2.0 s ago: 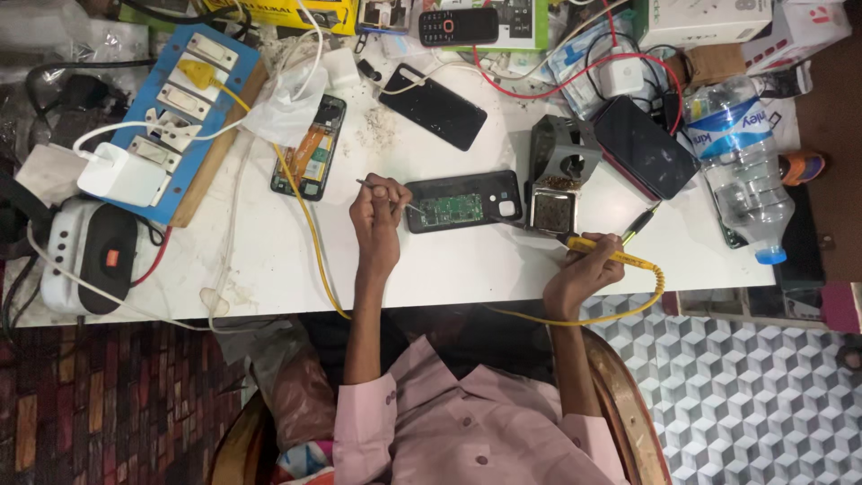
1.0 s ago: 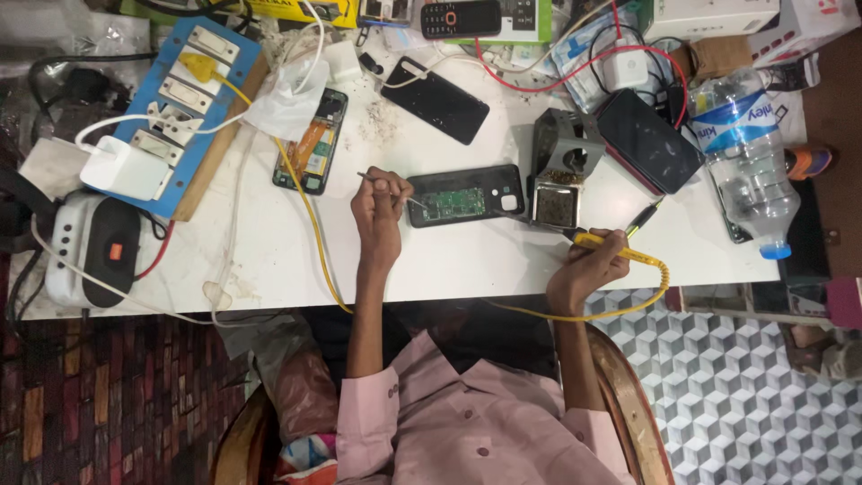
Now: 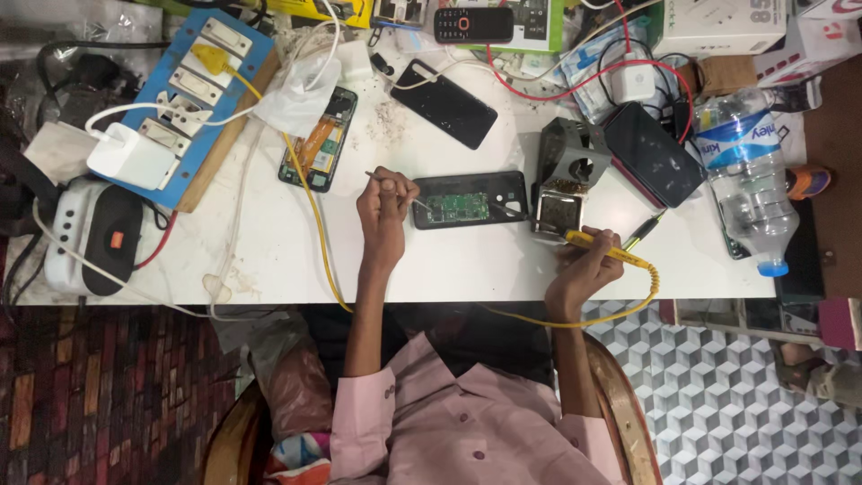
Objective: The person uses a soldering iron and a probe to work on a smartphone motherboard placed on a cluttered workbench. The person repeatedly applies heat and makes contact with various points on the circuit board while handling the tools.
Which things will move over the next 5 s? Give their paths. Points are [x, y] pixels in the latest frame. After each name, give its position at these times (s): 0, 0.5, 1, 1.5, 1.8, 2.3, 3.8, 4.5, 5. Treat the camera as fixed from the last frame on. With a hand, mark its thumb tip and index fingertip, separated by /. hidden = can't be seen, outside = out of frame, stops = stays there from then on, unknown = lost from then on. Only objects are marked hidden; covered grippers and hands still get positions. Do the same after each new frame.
yellow soldering iron: [575, 237] [578, 238] [583, 249] [590, 241] [584, 236] [576, 238] [569, 218] [603, 251] [586, 236]
right hand: [610, 233]/[582, 236] [611, 234]/[582, 238] [606, 242]/[579, 244] [620, 234]/[590, 237] [610, 233]/[584, 230] [603, 228]/[577, 237] [542, 207]/[552, 213] [606, 255]/[599, 244] [603, 229]/[587, 233]

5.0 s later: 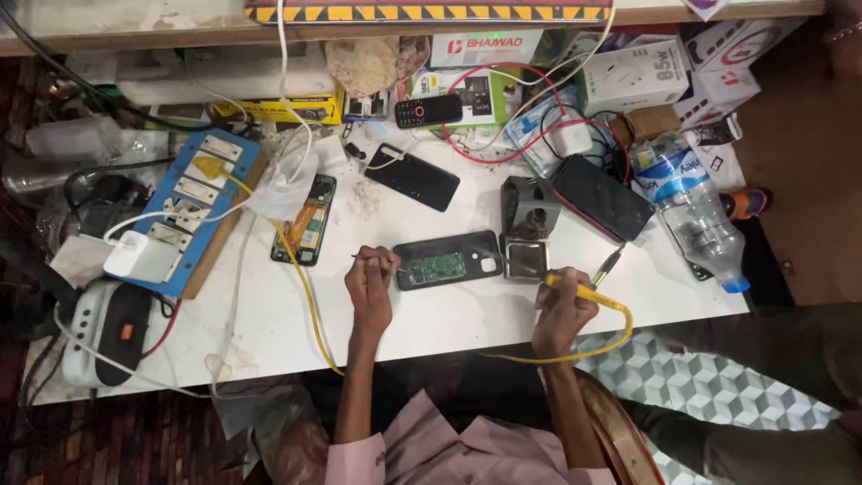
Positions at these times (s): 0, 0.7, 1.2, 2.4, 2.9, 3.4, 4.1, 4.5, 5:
yellow soldering iron: [556, 282] [545, 284] [544, 286] [544, 286] [538, 283] stops
right hand: [570, 274]/[557, 279] [563, 276]/[549, 283] [558, 273]/[543, 283] stops

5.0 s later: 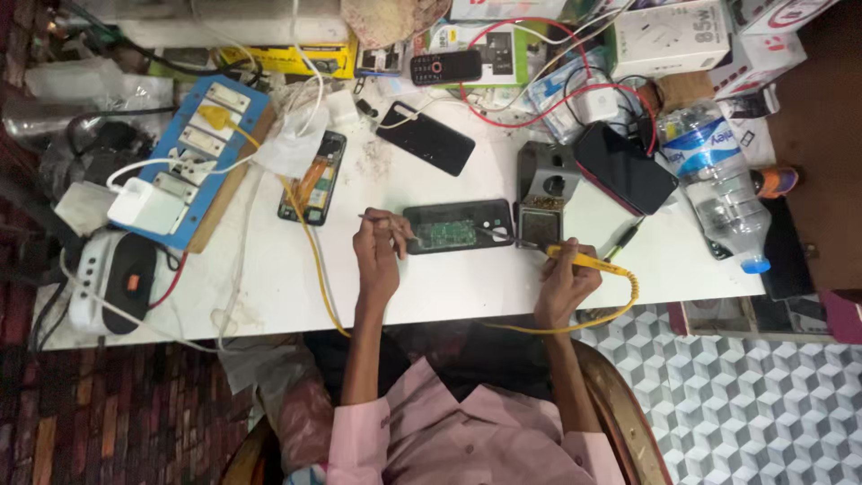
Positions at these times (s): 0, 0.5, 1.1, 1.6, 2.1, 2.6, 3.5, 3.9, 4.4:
yellow soldering iron: [556, 251] [555, 252] [554, 265] [546, 274] [551, 262] [550, 256] stops
thin metal tweezers: [389, 228] [394, 230] [395, 221] [393, 221] [423, 209] [442, 239] stops
green phone motherboard: [446, 234] [446, 234] [446, 234] [452, 229] [458, 230] [470, 245] stops
left hand: [377, 222]/[399, 231] [385, 220]/[399, 233] [388, 217]/[400, 229] [386, 217]/[402, 226] [436, 220]/[423, 203] [457, 256]/[433, 239] [432, 221]/[443, 228] [440, 228]/[452, 233] [434, 231]/[451, 230]
right hand: [574, 243]/[559, 254] [575, 239]/[558, 250] [564, 260]/[561, 263] [547, 264]/[545, 269] [562, 257]/[557, 266] [554, 247]/[549, 255] [558, 241]/[552, 253] stops

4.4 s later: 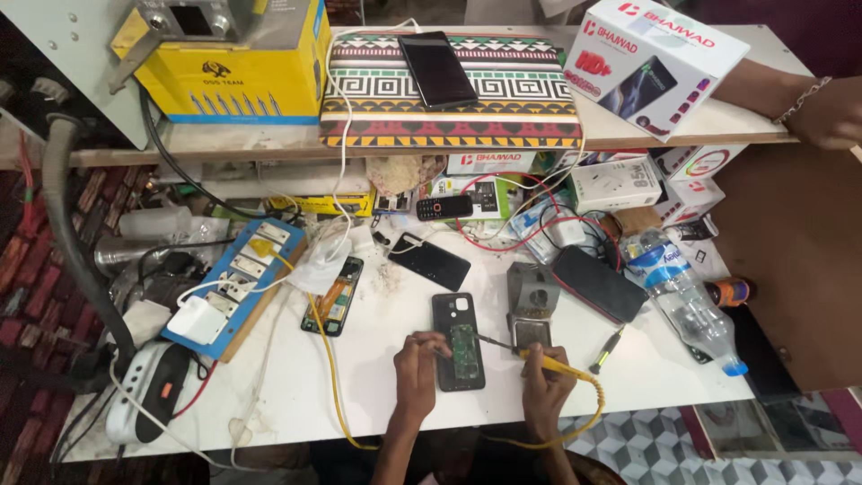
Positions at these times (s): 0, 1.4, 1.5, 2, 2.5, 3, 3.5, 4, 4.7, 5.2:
yellow soldering iron: [531, 356] [538, 357] [534, 357] [530, 360] [535, 361] [530, 366] [522, 373] [512, 379] [511, 382] [530, 367]
thin metal tweezers: [432, 346] [421, 353] stops
left hand: [426, 339]/[441, 338] [412, 338]/[428, 351] [411, 344]/[421, 356] [408, 346]/[425, 349] [417, 346]/[431, 355] [413, 349]/[430, 356] [417, 347]/[426, 363] [415, 347]/[426, 362] [412, 348]/[421, 364] [412, 347]/[425, 356]
right hand: [536, 345]/[530, 359] [538, 349]/[535, 358] [539, 353]/[536, 362] [536, 353]/[530, 363] [549, 352]/[545, 363] [541, 358]/[537, 368] [519, 365]/[520, 370] [506, 370]/[513, 376] [503, 373]/[503, 380] [538, 362]/[533, 367]

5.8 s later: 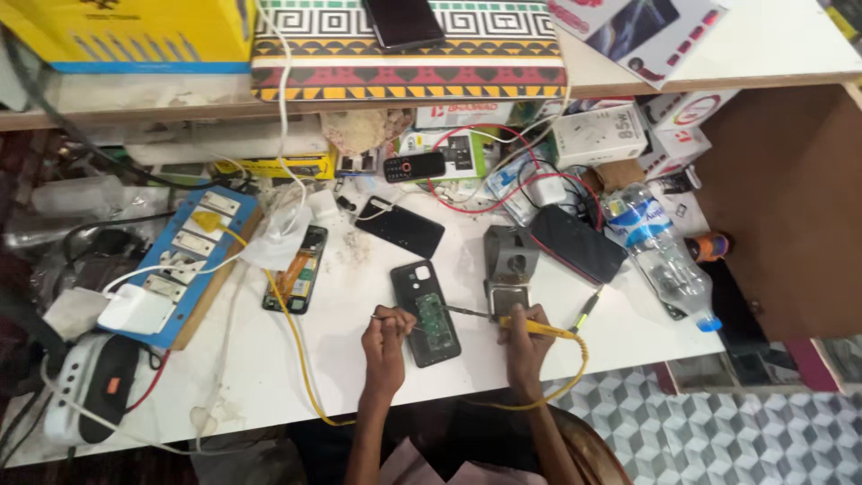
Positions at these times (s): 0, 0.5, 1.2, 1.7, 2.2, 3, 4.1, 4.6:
yellow soldering iron: [512, 322] [515, 320] [510, 317] [511, 316] [512, 319] [508, 319] [519, 341] [513, 323]
thin metal tweezers: [396, 323] [397, 321] [396, 321] [396, 316] [396, 320] [385, 314] [381, 294] [381, 292]
left hand: [389, 317]/[398, 330] [387, 315]/[398, 326] [389, 315]/[399, 326] [387, 310]/[397, 321] [387, 312]/[399, 321] [366, 303]/[382, 313] [351, 283]/[372, 288] [349, 284]/[371, 288]
right hand: [517, 308]/[516, 323] [515, 306]/[515, 322] [517, 304]/[512, 321] [517, 304]/[512, 321] [518, 300]/[513, 318] [517, 309]/[509, 325] [531, 322]/[531, 337] [529, 308]/[524, 325]

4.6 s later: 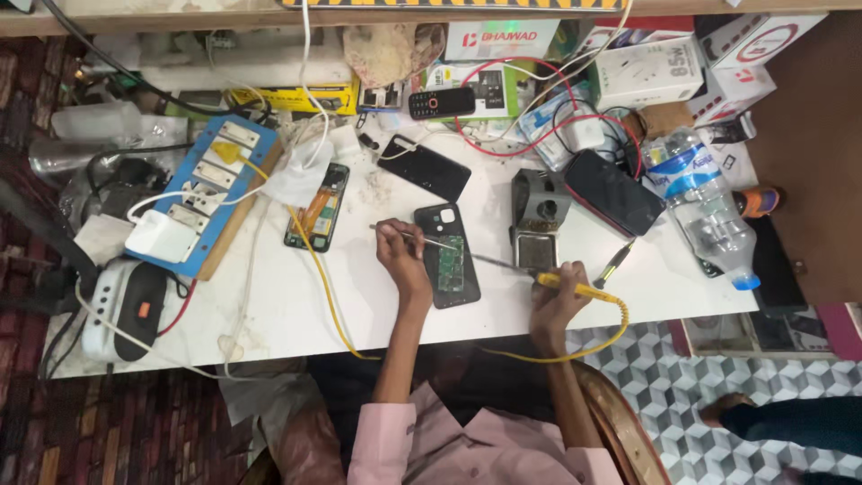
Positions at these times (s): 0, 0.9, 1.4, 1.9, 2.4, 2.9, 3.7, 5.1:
yellow soldering iron: [548, 279] [534, 275] [534, 277] [537, 274] [550, 276] [546, 275] [539, 273] [528, 272]
thin metal tweezers: [414, 236] [404, 235] [414, 261] stops
left hand: [382, 226]/[404, 232] [375, 227]/[394, 227] [402, 246]/[418, 251] [405, 258]/[420, 262] [411, 264]/[423, 277] [410, 257]/[420, 272] stops
right hand: [567, 265]/[559, 281] [553, 263]/[541, 272] [555, 255]/[545, 277] [555, 254]/[546, 274] [578, 262]/[558, 275] [567, 266]/[550, 276] [568, 267]/[548, 270] [545, 269]/[533, 267]

